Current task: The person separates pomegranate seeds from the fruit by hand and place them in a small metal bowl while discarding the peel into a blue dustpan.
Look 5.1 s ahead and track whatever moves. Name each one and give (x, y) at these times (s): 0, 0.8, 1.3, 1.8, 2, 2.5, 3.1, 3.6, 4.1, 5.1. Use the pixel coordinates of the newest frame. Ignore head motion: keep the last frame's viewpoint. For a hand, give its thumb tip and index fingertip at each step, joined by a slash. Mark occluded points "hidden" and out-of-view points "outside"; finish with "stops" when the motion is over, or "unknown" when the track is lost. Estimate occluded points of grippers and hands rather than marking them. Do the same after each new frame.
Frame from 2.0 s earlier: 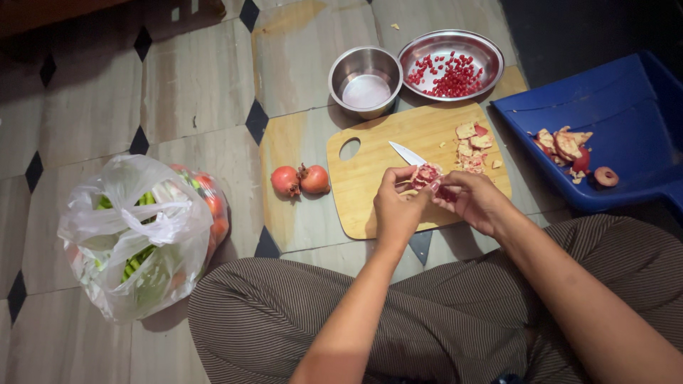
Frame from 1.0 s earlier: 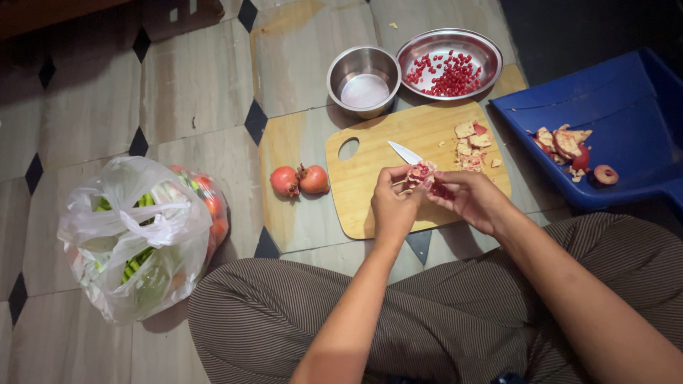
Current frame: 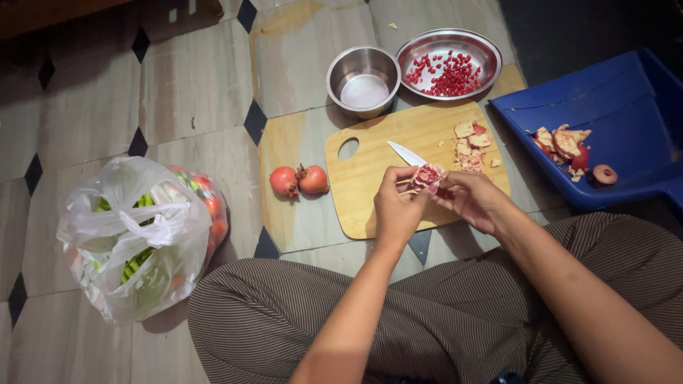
peeled pomegranate chunk: (428, 177) (429, 175) (430, 177) (432, 179) (432, 179) (430, 177) (413, 172) (400, 170) stops
left hand: (431, 186)/(415, 170) (432, 183)/(417, 169) (433, 185)/(417, 171) (437, 188)/(423, 173) (437, 188)/(422, 173) (432, 186)/(417, 173) (407, 179)/(406, 173) (395, 174)/(394, 171) stops
right hand: (447, 178)/(442, 180) (448, 180)/(442, 180) (449, 179)/(445, 181) (449, 184)/(440, 180) (448, 184)/(440, 182) (447, 187)/(438, 181) (455, 169)/(436, 174) (455, 172)/(429, 172) (447, 174)/(430, 175) (453, 164)/(423, 172)

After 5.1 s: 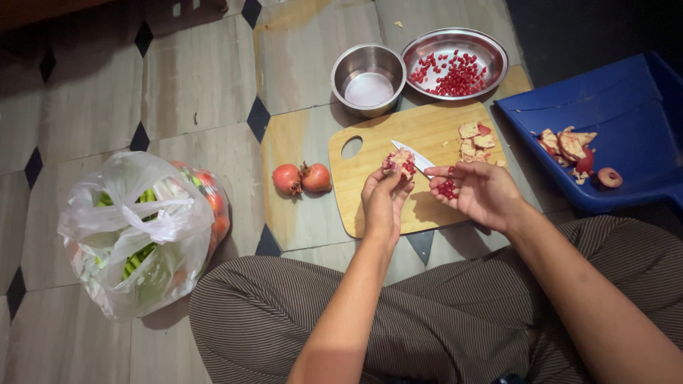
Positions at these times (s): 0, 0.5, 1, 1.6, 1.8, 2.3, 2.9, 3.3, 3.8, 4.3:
handful of red pomegranate seeds: (447, 189) (450, 190) (450, 191) (478, 114) (480, 96) (496, 102) (473, 166) (469, 166) (476, 164) (483, 162)
right hand: (456, 164)/(426, 172) (454, 166)/(438, 178) (449, 175)/(437, 183) (478, 96)/(464, 98) (478, 77)/(462, 80) (500, 76)/(483, 84) (474, 137)/(454, 143) (473, 138)/(455, 153) (463, 147)/(458, 150) (476, 140)/(476, 147)

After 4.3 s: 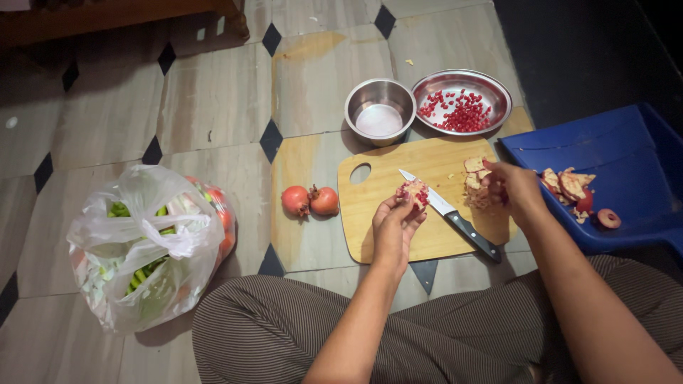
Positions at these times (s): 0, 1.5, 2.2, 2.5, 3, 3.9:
handful of red pomegranate seeds: (497, 195) (470, 196) (470, 192) (480, 157) hidden hidden
right hand: (491, 173)/(491, 180) (478, 180)/(454, 181) (477, 178)/(455, 177) (486, 149)/(470, 143) (486, 93)/(475, 92) (490, 189)/(486, 186)

